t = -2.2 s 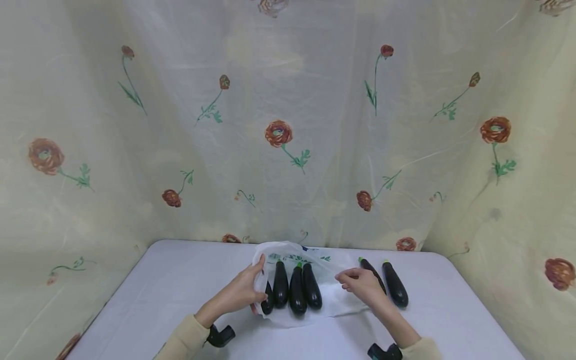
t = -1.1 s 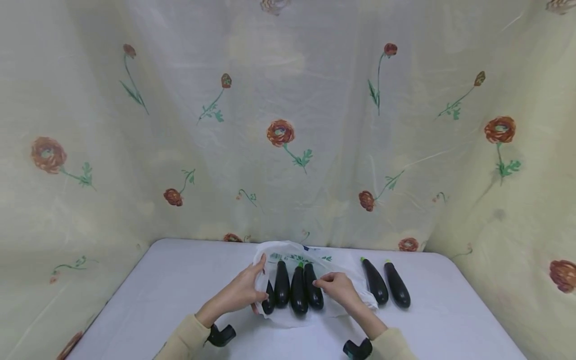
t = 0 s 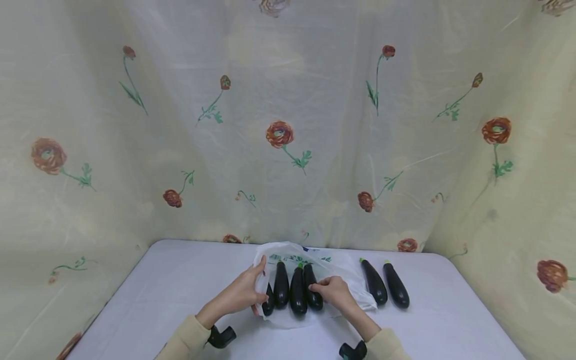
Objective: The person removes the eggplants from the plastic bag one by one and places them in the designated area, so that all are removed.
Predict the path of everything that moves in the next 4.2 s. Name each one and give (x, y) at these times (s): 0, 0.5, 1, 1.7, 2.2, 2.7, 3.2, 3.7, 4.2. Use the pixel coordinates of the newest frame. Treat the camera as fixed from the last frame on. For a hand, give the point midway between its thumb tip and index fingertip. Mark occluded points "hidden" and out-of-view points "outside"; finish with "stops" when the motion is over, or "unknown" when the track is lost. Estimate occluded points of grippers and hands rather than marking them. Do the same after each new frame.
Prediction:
dark purple eggplant: (312, 287) (313, 288) (317, 291) (324, 294) (334, 297) (346, 298) (362, 293) (377, 285) (394, 279)
right hand: (319, 280) (320, 280) (324, 283) (332, 285) (341, 289) (354, 289) (368, 284) (382, 277) (398, 271)

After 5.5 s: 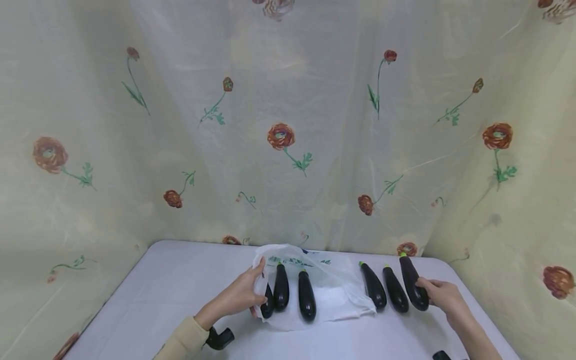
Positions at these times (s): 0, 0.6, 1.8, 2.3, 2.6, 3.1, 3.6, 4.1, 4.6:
right hand: (418, 274) (420, 279) (415, 285) (417, 283) (417, 284) (422, 282) (425, 277) (418, 271) (401, 271)

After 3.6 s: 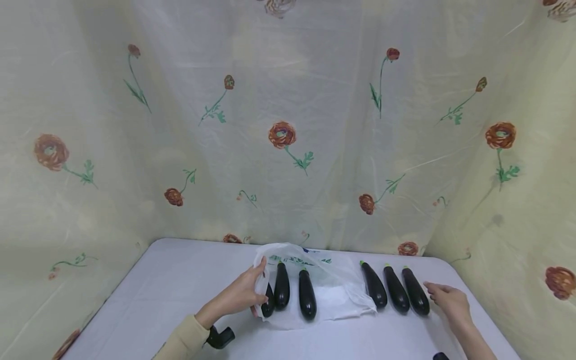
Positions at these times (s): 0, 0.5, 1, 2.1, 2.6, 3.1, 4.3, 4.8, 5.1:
right hand: (426, 277) (419, 271) (402, 271) (360, 268) (347, 272) (336, 276) (317, 283) (315, 285) (312, 286)

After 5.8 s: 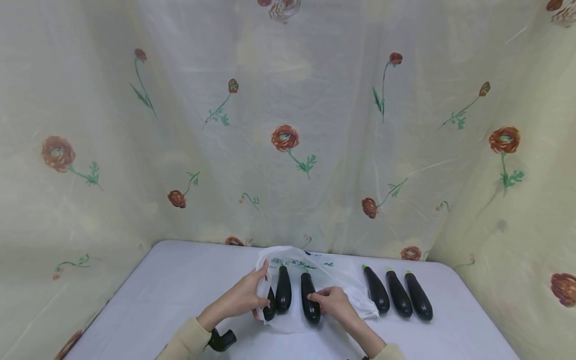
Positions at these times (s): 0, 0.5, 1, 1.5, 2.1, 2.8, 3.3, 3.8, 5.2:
dark purple eggplant: (310, 298) (314, 300) (322, 303) (329, 305) (341, 306) (359, 302) (369, 296) (390, 286) (433, 288)
right hand: (317, 289) (322, 290) (330, 293) (336, 294) (347, 295) (364, 290) (375, 285) (394, 277) (436, 279)

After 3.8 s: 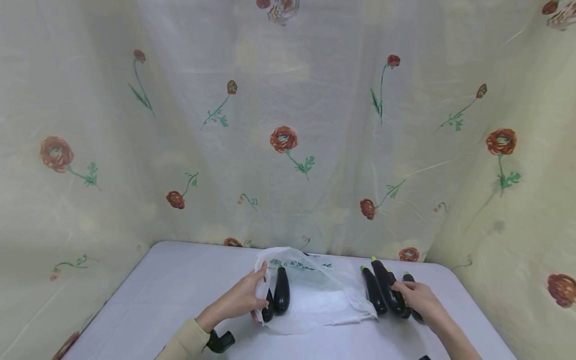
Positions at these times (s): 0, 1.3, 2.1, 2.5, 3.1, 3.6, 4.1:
dark purple eggplant: (388, 287) (430, 289) (436, 296) (436, 300) stops
right hand: (393, 277) (434, 280) (437, 287) (437, 293) stops

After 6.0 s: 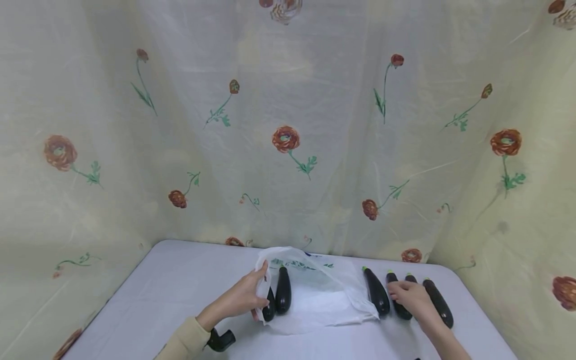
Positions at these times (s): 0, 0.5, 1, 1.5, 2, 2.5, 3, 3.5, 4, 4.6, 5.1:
right hand: (389, 278) (365, 277) (341, 277) (325, 277) (310, 279) (299, 279) (293, 281) (292, 284) (291, 284) (294, 285) (298, 285)

